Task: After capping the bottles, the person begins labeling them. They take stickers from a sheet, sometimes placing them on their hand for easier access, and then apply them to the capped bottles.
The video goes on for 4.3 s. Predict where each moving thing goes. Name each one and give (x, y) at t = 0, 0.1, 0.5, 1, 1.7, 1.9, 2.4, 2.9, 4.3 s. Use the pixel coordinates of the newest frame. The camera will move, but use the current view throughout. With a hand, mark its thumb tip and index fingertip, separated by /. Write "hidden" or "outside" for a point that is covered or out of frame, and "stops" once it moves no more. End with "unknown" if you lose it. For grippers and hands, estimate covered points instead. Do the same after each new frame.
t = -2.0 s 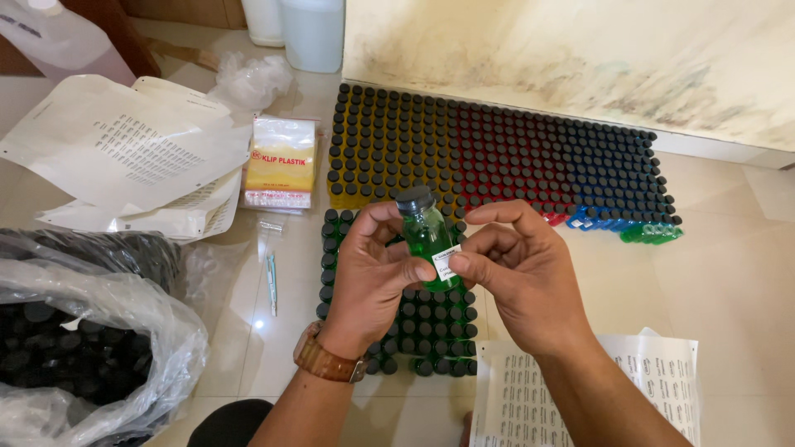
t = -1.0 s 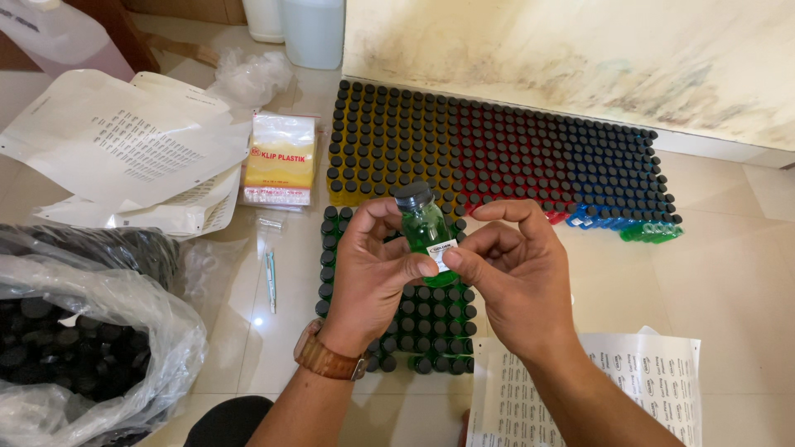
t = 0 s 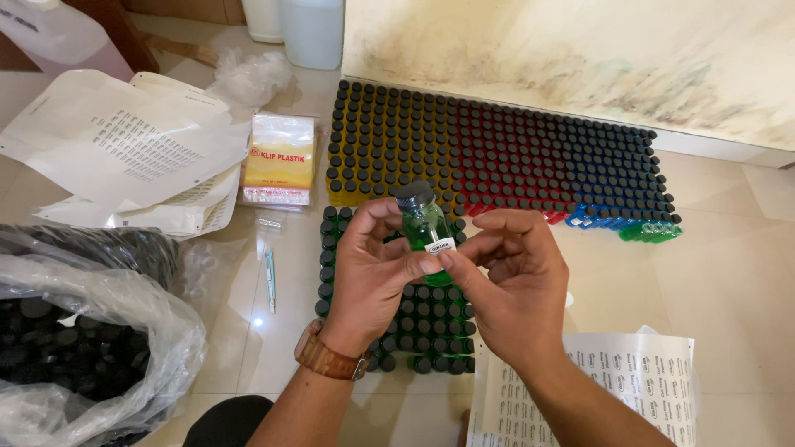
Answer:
small green bottle with black cap: (426, 233) (426, 233) (433, 237) (433, 237) (426, 337) (418, 359) (422, 365) (422, 365) hidden
white sheet of printed stickers: (581, 397) (581, 397) (581, 397) (581, 397) (581, 397) (581, 397) (581, 397) (581, 397) (473, 409)
left hand: (438, 259)/(405, 211) (440, 258)/(408, 211) (438, 258)/(423, 208) (434, 255)/(423, 208) (423, 357)/(428, 331) (410, 375)/(415, 350) (401, 375)/(405, 360) (420, 377)/(412, 348) (405, 407)/(404, 395)
right hand: (444, 257)/(480, 228) (445, 257)/(482, 227) (444, 266)/(473, 214) (448, 249)/(449, 217) (496, 264)/(493, 237) (517, 269)/(513, 243) (545, 278)/(539, 245) (553, 274)/(550, 230) (446, 340)/(455, 337)

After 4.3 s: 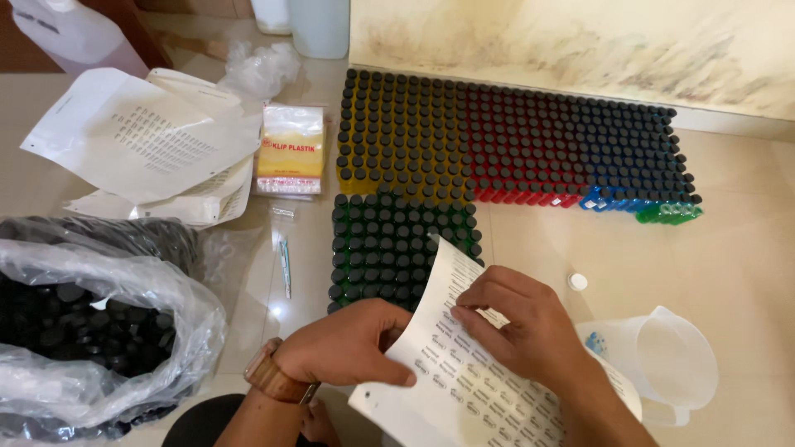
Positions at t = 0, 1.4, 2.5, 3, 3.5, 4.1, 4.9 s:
white sheet of printed stickers: (478, 372) (507, 354) (510, 372) (516, 359) (510, 354) (515, 354) (489, 339)
small white label sticker: hidden hidden hidden (447, 313) (427, 327) (438, 348) (407, 356)
left hand: (415, 376)/(414, 365) (439, 324)/(419, 338) (446, 320)/(431, 332) (448, 310)/(429, 328) (456, 319)/(434, 332) (471, 348)/(471, 313) (446, 350)/(453, 309)
right hand: (454, 311)/(462, 309) (443, 323)/(457, 318) (464, 310)/(464, 315) (462, 323)/(467, 322) (481, 325)/(487, 310) (469, 348)/(493, 332) (477, 376)/(480, 318)

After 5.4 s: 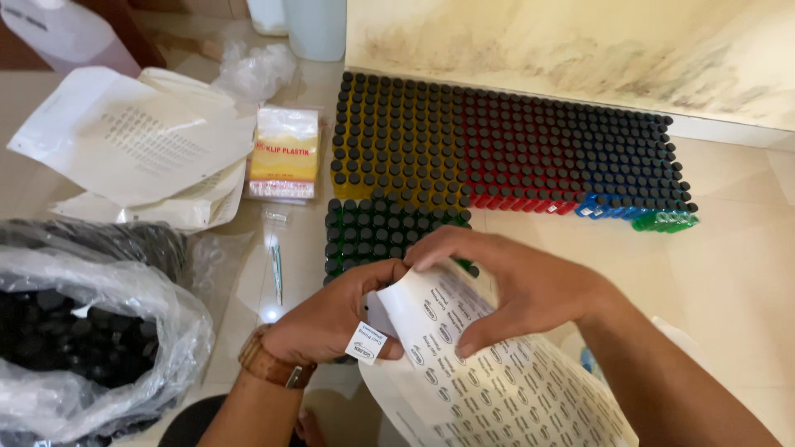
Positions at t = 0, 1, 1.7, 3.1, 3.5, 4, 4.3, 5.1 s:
white sheet of printed stickers: (491, 379) (509, 349) (481, 364) (485, 362) (500, 350) (479, 352) stops
small white label sticker: (365, 344) (378, 292) (387, 304) (386, 295) (394, 289) (402, 301) (396, 300) (397, 317)
small white label sticker: hidden hidden hidden (441, 302) (412, 309) (368, 321) (368, 324) (365, 329)
left hand: (407, 351)/(416, 300) (414, 299)/(429, 273) (421, 307)/(430, 288) (421, 296)/(432, 290) (420, 291)/(426, 290) (420, 300)/(382, 299) (425, 307)/(413, 302) (435, 320)/(449, 279)
right hand: (461, 348)/(420, 263) (446, 301)/(443, 288) (441, 296)/(423, 295) (452, 297)/(449, 304) (466, 302)/(457, 308) (388, 325)/(379, 326) (421, 331)/(415, 324) (457, 324)/(428, 317)

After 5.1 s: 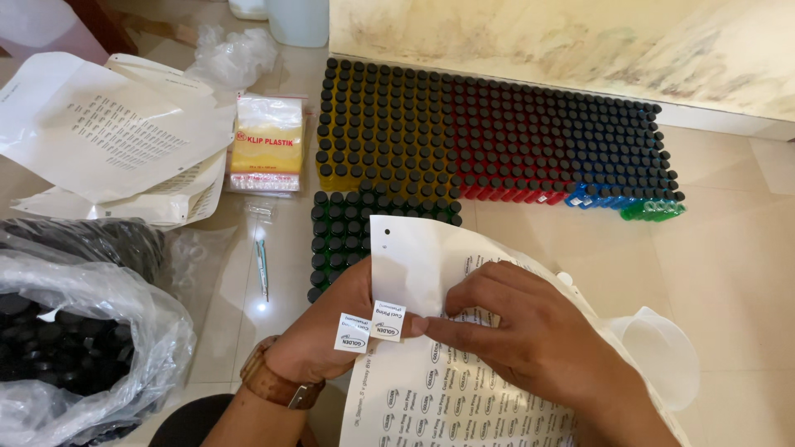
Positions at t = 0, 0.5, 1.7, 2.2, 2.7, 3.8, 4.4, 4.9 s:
white sheet of printed stickers: (478, 360) hidden hidden hidden (447, 333) (399, 337) (500, 372) (576, 413)
small white label sticker: (386, 320) (389, 325) (395, 336) (393, 340) (398, 328) (392, 325) (440, 358) (415, 297)
small white label sticker: (353, 333) (356, 336) (362, 349) (357, 352) (363, 346) (357, 349) (412, 370) (397, 324)
left hand: (427, 325)/(442, 278) (428, 333)/(445, 285) (435, 340)/(451, 271) (435, 345)/(449, 267) (436, 327)/(441, 273) (429, 321)/(434, 259) (468, 358)/(480, 288) (444, 284)/(435, 258)
right hand: (450, 326)/(420, 320) (457, 335)/(427, 328) (452, 339)/(439, 334) (451, 339)/(455, 340) (447, 331)/(459, 337) (472, 319)/(465, 330) (522, 315)/(506, 268) (669, 365)/(686, 369)

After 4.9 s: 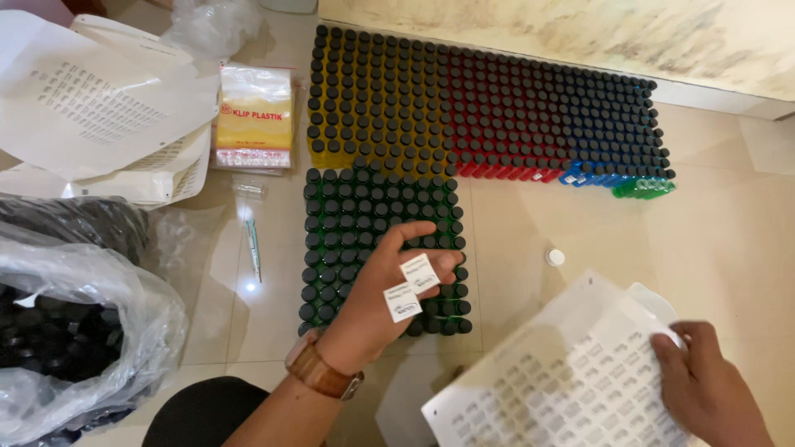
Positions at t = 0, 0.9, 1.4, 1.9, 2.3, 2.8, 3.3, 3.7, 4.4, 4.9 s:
small green bottle with black cap: hidden hidden hidden (381, 320) (382, 313) (435, 262) (393, 213) (401, 211) (401, 208) (394, 215)
white sheet of printed stickers: (578, 385) (615, 372) stops
small white label sticker: (420, 273) (363, 235) (357, 241) (403, 236) (392, 237) (422, 302) (404, 252) (414, 252) (476, 222) (443, 237)
small white label sticker: (401, 302) (349, 269) (343, 274) (382, 258) (368, 261) (389, 321) (379, 280) (387, 279) (344, 263) (344, 270)
left hand: (451, 259)/(438, 234) (394, 219)/(386, 198) (391, 225)/(381, 201) (437, 230)/(423, 196) (429, 231)/(416, 190) (465, 301)/(472, 235) (436, 239)/(416, 213) (441, 237)/(428, 200) (391, 211)/(410, 182) (380, 199)/(408, 173)
right hand: (663, 337)/(678, 340) (414, 323)/(406, 326) (382, 329)/(378, 325) (379, 329)/(376, 324) (390, 324)/(386, 309) (458, 263)/(434, 238) (442, 245)/(422, 225) (418, 259)/(407, 230) (475, 225)/(491, 218) (448, 236)/(453, 221)

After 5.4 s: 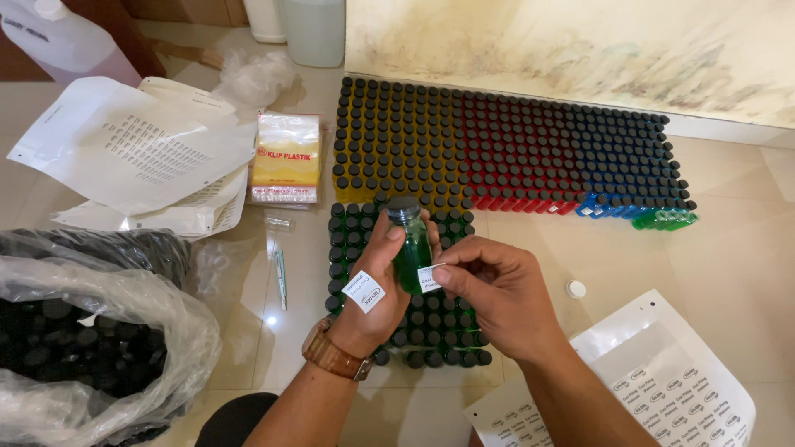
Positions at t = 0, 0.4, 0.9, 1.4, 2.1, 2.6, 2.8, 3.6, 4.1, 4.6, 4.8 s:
small green bottle with black cap: (411, 246) (413, 247) (416, 250) (415, 250) (414, 253) (413, 261) (411, 261) (423, 264) (429, 307) (432, 335) (418, 361)
small white label sticker: (363, 291) (364, 292) (366, 293) (368, 294) (360, 302) (355, 308) (355, 307) (385, 310) (419, 330) (564, 337) (634, 335)
left hand: (395, 230)/(424, 210) (397, 229)/(427, 211) (398, 232)/(429, 215) (399, 232)/(429, 215) (396, 239)/(429, 222) (393, 247)/(429, 230) (393, 247)/(425, 232) (419, 246)/(435, 244) (463, 288)/(469, 277) (437, 349)/(436, 325) (415, 375)/(417, 356)
right hand: (433, 270)/(434, 266) (427, 270)/(443, 232) (429, 268)/(453, 224) (427, 269)/(453, 228) (414, 275)/(445, 231) (416, 282)/(436, 245) (411, 307)/(432, 243) (439, 298)/(471, 220) (413, 328)/(412, 318) (560, 348)/(562, 329) (640, 341)/(638, 324)

